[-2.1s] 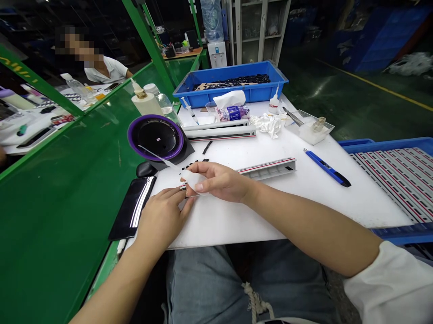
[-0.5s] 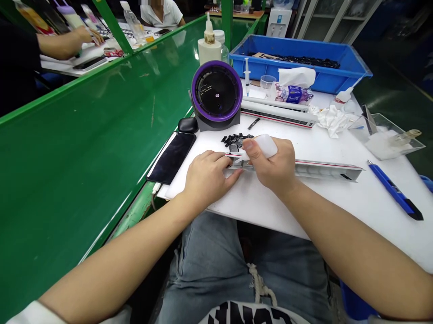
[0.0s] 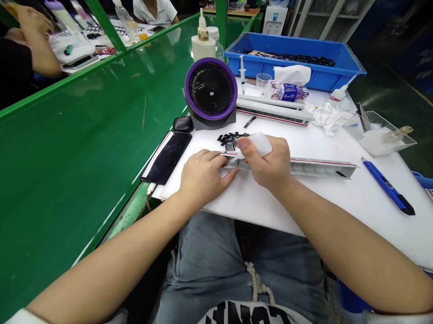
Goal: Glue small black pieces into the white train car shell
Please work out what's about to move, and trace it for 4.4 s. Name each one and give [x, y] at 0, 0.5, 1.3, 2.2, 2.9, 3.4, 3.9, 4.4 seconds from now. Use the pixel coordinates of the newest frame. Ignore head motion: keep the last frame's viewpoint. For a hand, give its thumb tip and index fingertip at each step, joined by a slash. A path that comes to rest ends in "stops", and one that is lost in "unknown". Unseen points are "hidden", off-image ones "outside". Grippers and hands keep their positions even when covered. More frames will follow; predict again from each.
white train car shell with red stripe: [292, 167] [292, 166] [294, 166] [295, 167] [279, 164] [277, 162] [275, 162] [279, 165]
small white glue bottle with long nozzle: [257, 146] [258, 145] [261, 145] [264, 145] [344, 103] [308, 133] stops
right hand: [237, 139]/[249, 162] [238, 139]/[256, 160] [241, 138]/[258, 161] [245, 137]/[256, 159] [335, 107]/[335, 98] [327, 131]/[335, 117] [412, 119]/[414, 121] outside

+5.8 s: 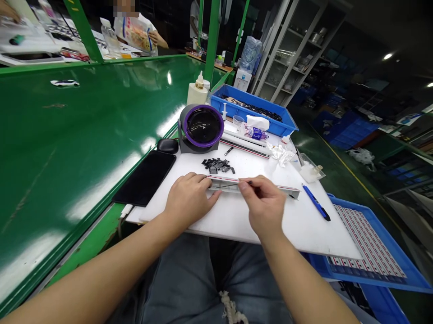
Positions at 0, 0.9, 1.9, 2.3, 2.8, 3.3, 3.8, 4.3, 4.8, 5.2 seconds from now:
thin metal pick tool: [237, 182] [228, 186] [233, 184] [260, 198] [283, 287] [295, 273] [301, 272] [316, 277] [322, 274] [318, 270]
left hand: [218, 190]/[210, 189] [216, 188]/[210, 187] [217, 190]/[209, 188] [218, 190]/[210, 187] [221, 189]/[211, 184] [225, 188]/[212, 182] stops
right hand: [241, 184]/[239, 186] [223, 187]/[219, 187] [228, 185]/[225, 184] [276, 189]/[272, 194] [290, 292]/[291, 299] [299, 273]/[293, 280] [313, 270]/[307, 272] [324, 280]/[317, 276] [333, 277]/[326, 277] [324, 275]/[320, 270]

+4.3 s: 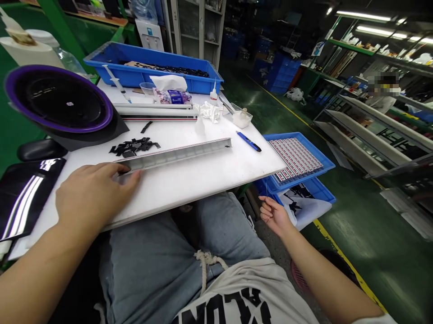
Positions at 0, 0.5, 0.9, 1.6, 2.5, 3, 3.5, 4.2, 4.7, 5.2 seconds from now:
thin metal pick tool: [260, 199] [261, 195] [260, 193] [250, 194] [251, 191] [250, 194] [255, 190] [265, 182] [240, 75] [230, 92]
left hand: [140, 171]/[125, 172] [140, 171]/[126, 172] [139, 169]/[125, 170] [138, 170]/[124, 171] [139, 170]/[124, 171] [139, 171]/[124, 171] [134, 171]/[123, 172] [126, 176]/[120, 172] [126, 175]/[118, 167] [128, 173]/[118, 162]
right hand: [264, 198]/[261, 198] [267, 193]/[264, 195] [264, 194]/[262, 193] [254, 194]/[253, 195] [252, 192]/[252, 196] [250, 195]/[247, 197] [243, 220]/[231, 208] [269, 200]/[267, 191] [254, 57]/[244, 71] unknown

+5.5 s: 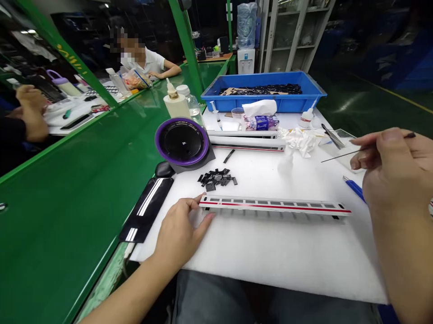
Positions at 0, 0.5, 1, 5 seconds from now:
white train car shell with red stripe: [274, 208] [273, 205] [253, 189] [239, 202]
thin metal pick tool: [362, 150] [389, 142] [409, 133] hidden
left hand: [211, 212]/[197, 211] [211, 213]/[197, 198] [211, 210]/[203, 187] [217, 247]/[233, 232]
right hand: [383, 135]/[360, 144] [407, 127]/[380, 132] outside/[411, 127] [295, 209]/[277, 201]

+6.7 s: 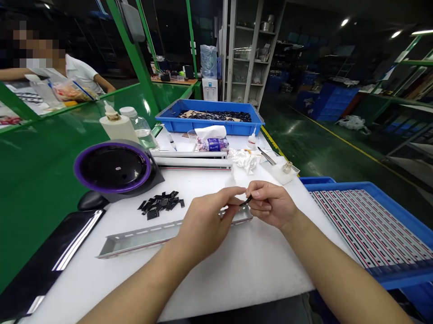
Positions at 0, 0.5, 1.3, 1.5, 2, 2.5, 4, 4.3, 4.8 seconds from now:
white train car shell with red stripe: [173, 233] [173, 233] [173, 233] [173, 233] [173, 233] [173, 233] [154, 236] stops
small black plastic strip: [246, 202] [251, 192] [242, 199] [246, 201] [250, 204] [245, 199] [234, 209] [229, 212] [227, 208]
left hand: [235, 204]/[245, 192] [223, 190]/[225, 176] [237, 202]/[246, 198] [242, 208]/[250, 206] [243, 213]/[251, 213] [243, 203]/[248, 207] [216, 211]/[225, 187] [222, 216]/[229, 197] [219, 213]/[228, 212]
right hand: [251, 195]/[252, 196] [252, 189]/[254, 192] [250, 195]/[250, 195] [250, 194]/[254, 197] [256, 198]/[256, 203] [252, 199]/[252, 199] [243, 208]/[240, 211] [237, 211]/[233, 215] [247, 197]/[242, 200]

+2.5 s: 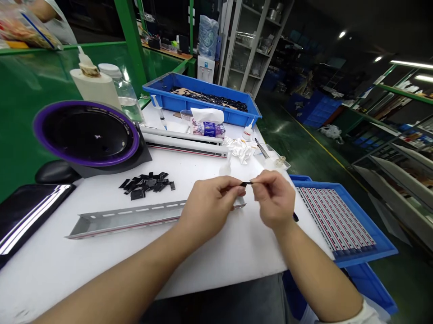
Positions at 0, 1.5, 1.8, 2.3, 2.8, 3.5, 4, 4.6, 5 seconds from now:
white train car shell with red stripe: [159, 215] [139, 218] [139, 219] [138, 220] [134, 222] [138, 217] [139, 220] [142, 214] [149, 217]
small black plastic strip: [246, 184] [231, 194] [224, 197] [221, 193] [219, 188] [219, 191] [221, 187] [222, 193] [223, 195]
left hand: [241, 189]/[245, 193] [209, 196]/[219, 173] [215, 201]/[223, 183] [212, 199]/[219, 199] [212, 197]/[210, 204] [211, 196]/[210, 198] [213, 198]/[215, 196] [213, 197]/[207, 205] [213, 197]/[218, 188]
right hand: [252, 185]/[252, 185] [238, 194]/[235, 197] [230, 197]/[225, 201] [242, 184]/[237, 187] [228, 203]/[219, 199] [226, 197]/[223, 197] [227, 197]/[220, 194] [232, 196]/[224, 195] [242, 191]/[237, 193]

